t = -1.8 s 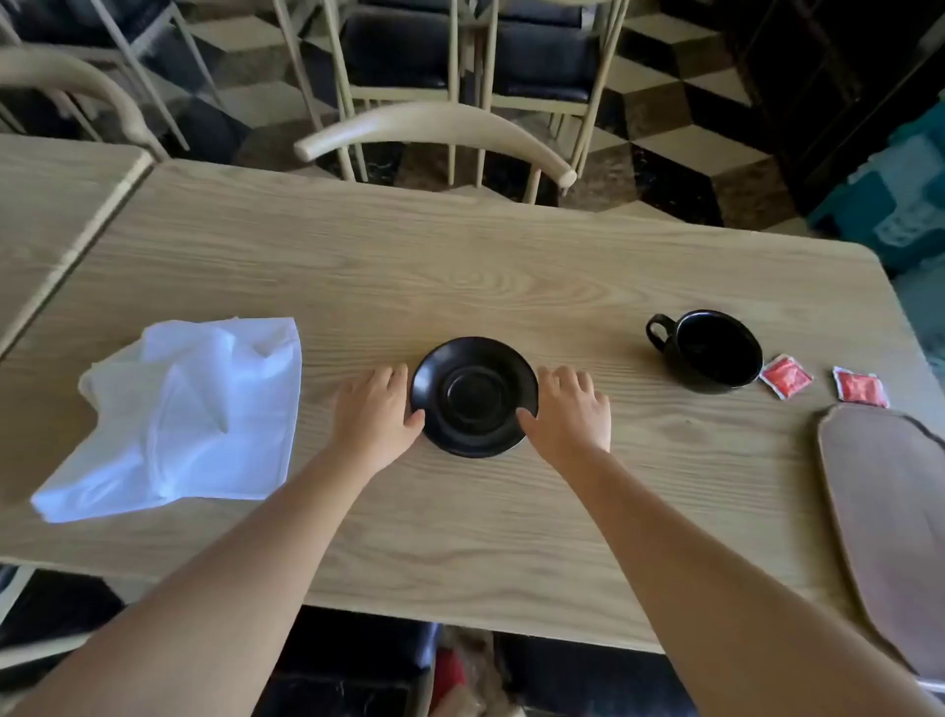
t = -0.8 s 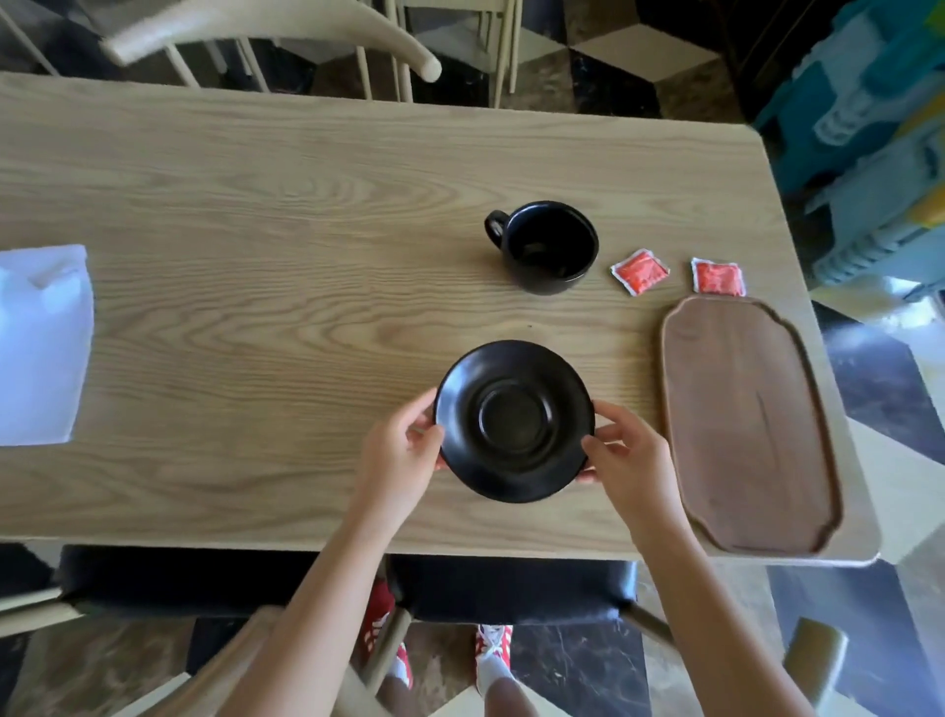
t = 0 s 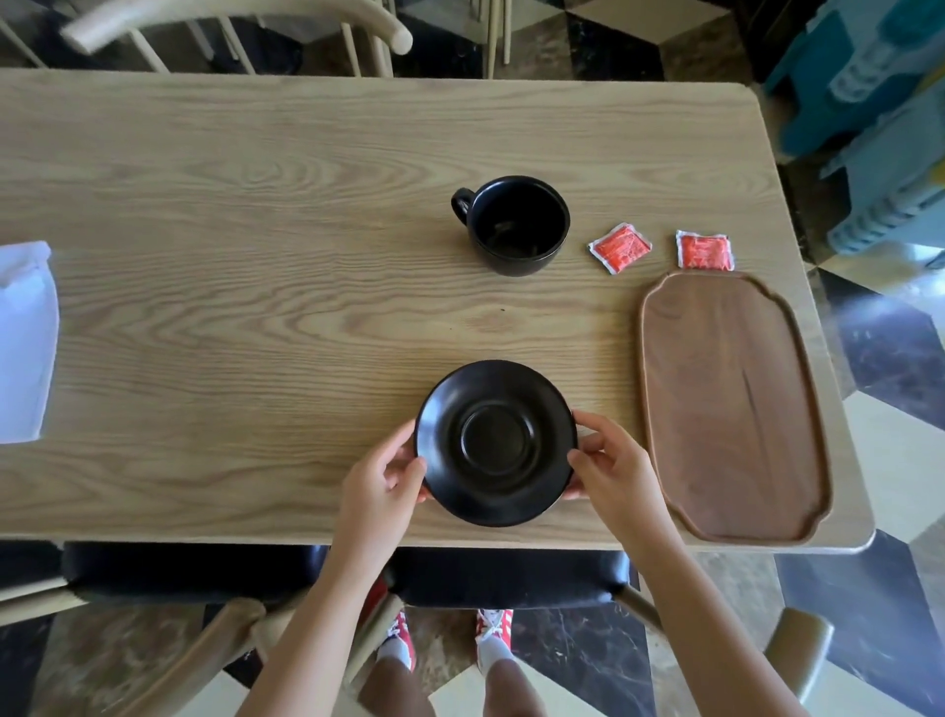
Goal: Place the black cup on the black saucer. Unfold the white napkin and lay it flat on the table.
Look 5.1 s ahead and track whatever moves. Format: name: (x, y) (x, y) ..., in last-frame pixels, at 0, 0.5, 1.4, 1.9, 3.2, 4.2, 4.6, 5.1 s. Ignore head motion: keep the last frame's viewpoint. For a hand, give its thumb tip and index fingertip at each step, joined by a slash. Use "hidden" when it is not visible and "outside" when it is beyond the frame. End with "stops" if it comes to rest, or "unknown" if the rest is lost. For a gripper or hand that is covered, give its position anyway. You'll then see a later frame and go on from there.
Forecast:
black cup: (517, 225) (517, 225) (512, 247) (507, 301) (500, 432) (514, 427) stops
left hand: (419, 461)/(419, 417) (419, 319)/(413, 275) (463, 254)/(449, 239) (440, 314)/(443, 277) (448, 450)/(445, 400) outside/(13, 529) outside outside
right hand: (571, 454)/(561, 414) (578, 317)/(590, 270) (550, 246)/(547, 216) (559, 309)/(561, 267) (557, 437)/(548, 399) (150, 461)/(162, 403) outside outside

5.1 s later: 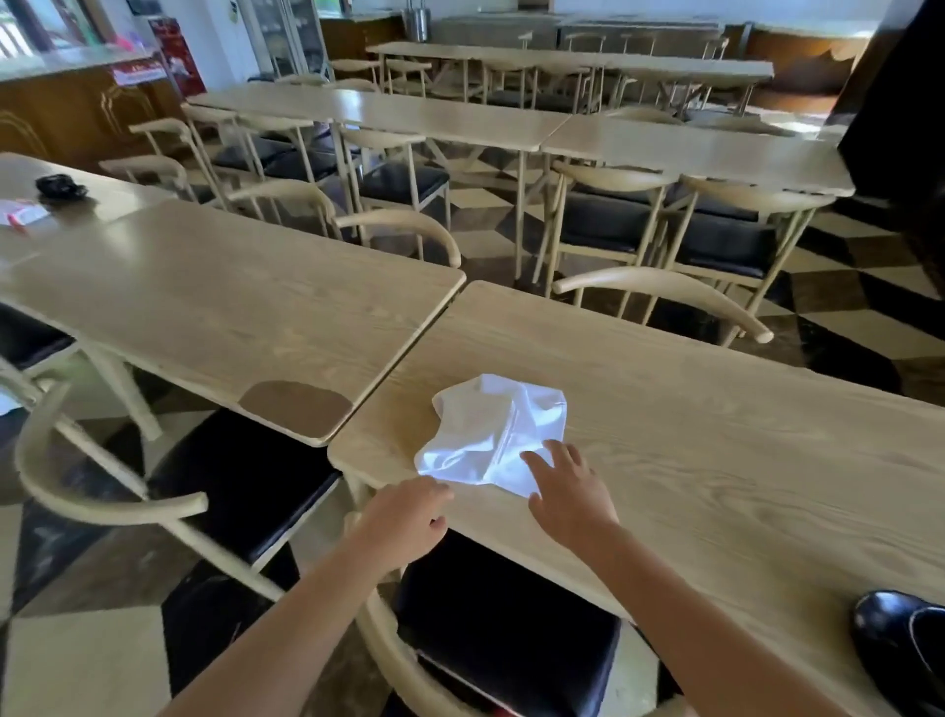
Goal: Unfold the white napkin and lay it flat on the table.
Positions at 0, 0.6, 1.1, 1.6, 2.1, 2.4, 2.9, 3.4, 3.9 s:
white cloth napkin: (495, 430) (497, 439) (494, 399) (536, 320) (548, 339) (563, 391) (577, 413) (632, 242) (589, 394)
left hand: (445, 506)/(451, 490) (457, 449)/(457, 427) (472, 325)/(475, 316) (526, 212)/(524, 226) (540, 218)/(551, 210) (493, 266)/(504, 267) (499, 281)/(494, 286) (550, 108)/(557, 113) (485, 415)/(483, 428)
right hand: (539, 488)/(525, 450) (523, 467)/(505, 444) (516, 317)/(523, 317) (550, 220)/(552, 206) (597, 245)/(604, 237) (643, 283)/(647, 292) (676, 324)/(677, 328) (809, 147)/(797, 156) (675, 480)/(667, 483)

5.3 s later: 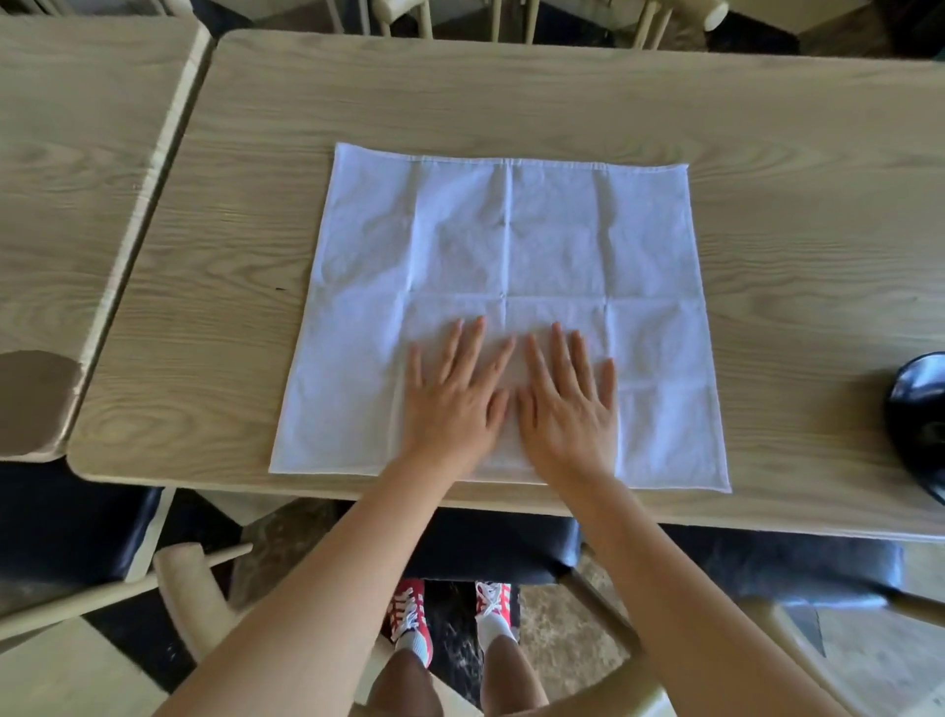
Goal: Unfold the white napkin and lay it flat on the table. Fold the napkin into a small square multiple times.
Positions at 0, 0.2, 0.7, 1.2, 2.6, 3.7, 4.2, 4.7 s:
white cloth napkin: (503, 313) (503, 313) (503, 313) (503, 313) (503, 313) (512, 343) (501, 370) (500, 348)
left hand: (502, 386)/(506, 331) (430, 386)/(424, 329) (398, 335)/(378, 271) (405, 273)/(396, 229) (421, 333)/(410, 276) (349, 484)/(369, 476) (338, 374)/(349, 380) (353, 275)/(358, 272)
right hand: (522, 385)/(534, 329) (588, 391)/(607, 336) (610, 351)/(640, 294) (616, 281)/(629, 235) (580, 305)/(584, 247) (678, 499)/(660, 486) (698, 409)/(690, 395) (621, 278)/(621, 271)

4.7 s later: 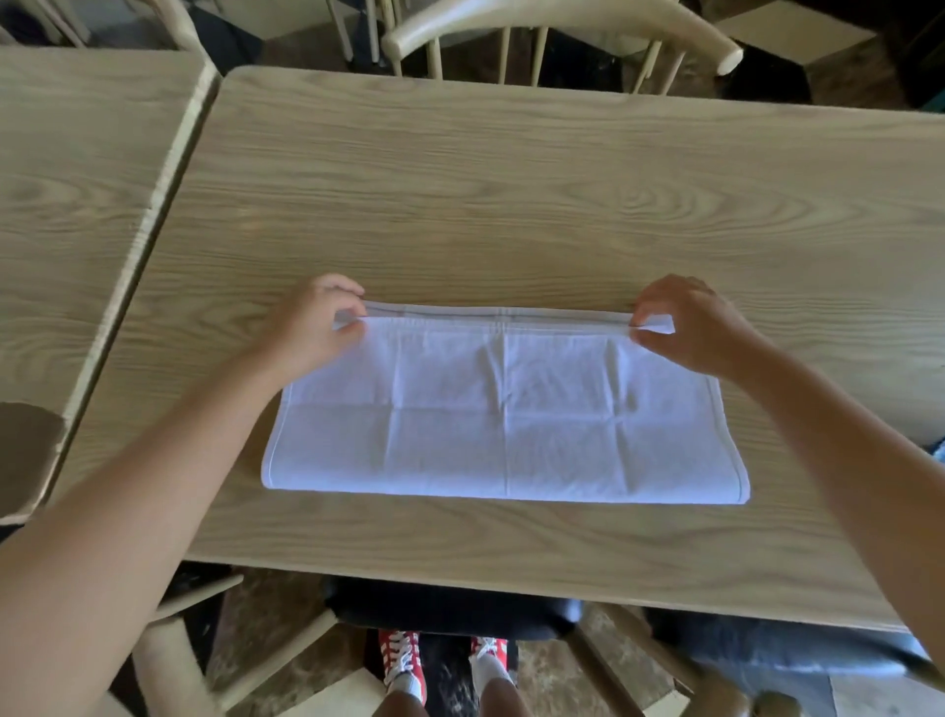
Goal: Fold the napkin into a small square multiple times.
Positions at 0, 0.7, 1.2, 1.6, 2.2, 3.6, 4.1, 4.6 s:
white cloth napkin: (505, 405) (505, 398) (505, 398) (505, 398) (505, 398) (504, 399) (459, 400) (394, 387)
left hand: (354, 326)/(359, 323) (454, 320)/(451, 261) (496, 362)/(499, 313) (495, 360)/(499, 312) (522, 427)/(512, 368) (545, 515)/(517, 442) (505, 445)/(513, 414) (344, 309)/(341, 304)
right hand: (634, 336)/(633, 328) (557, 333)/(564, 278) (678, 355)/(704, 308) (601, 424)/(626, 370) (648, 431)/(673, 376) (725, 460)/(728, 445) (622, 361)/(616, 365) (326, 406)/(326, 398)

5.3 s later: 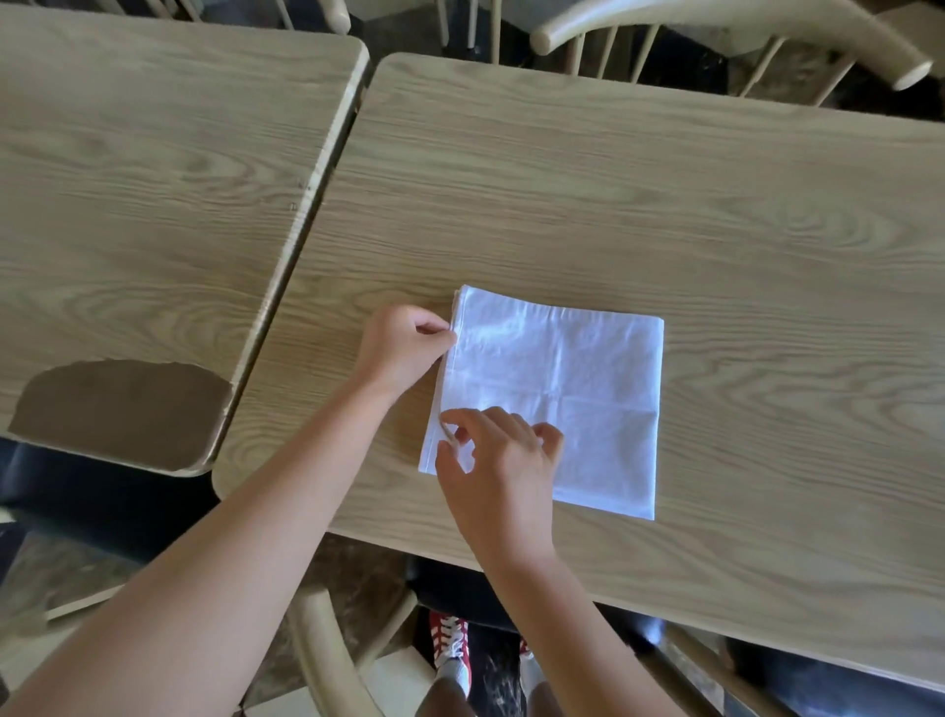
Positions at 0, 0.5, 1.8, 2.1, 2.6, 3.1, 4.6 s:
white cloth napkin: (549, 402) (688, 484) (688, 484) (688, 484) (688, 484) (688, 484) (688, 468)
left hand: (449, 336)/(456, 338) (450, 343)/(443, 315) (639, 425)/(624, 365) (642, 428)/(626, 364) (755, 599)/(759, 523) (621, 600)/(612, 514) (573, 480)/(564, 484)
right hand: (451, 449)/(443, 431) (489, 457)/(498, 401) (726, 459)/(779, 407) (758, 538)/(778, 473) (790, 549)/(804, 484) (791, 551)/(812, 485) (805, 508)/(822, 528)

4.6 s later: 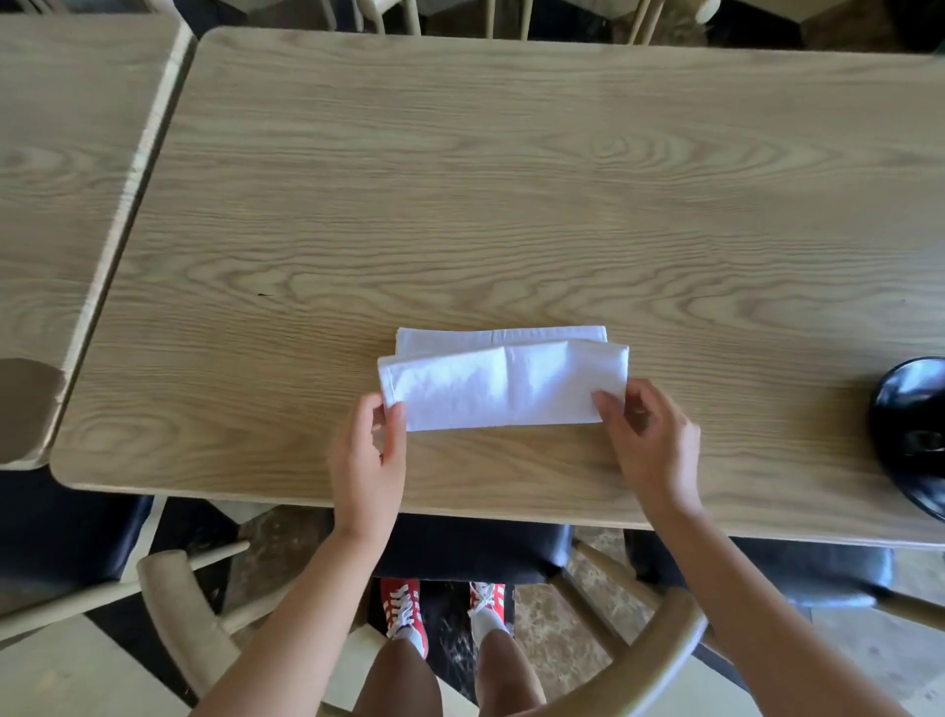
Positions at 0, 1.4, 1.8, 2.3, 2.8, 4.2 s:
white cloth napkin: (503, 380) (501, 372) (501, 372) (499, 374) (516, 364) (508, 355)
left hand: (396, 406)/(394, 412) (451, 363)/(444, 314) (439, 364)/(427, 318) (435, 364)/(430, 314) (475, 304)/(507, 271) (486, 468)/(480, 398)
right hand: (600, 397)/(616, 411) (591, 375)/(617, 367) (457, 359)/(468, 305) (582, 371)/(598, 318) (564, 440)/(609, 402) (559, 425)/(552, 436)

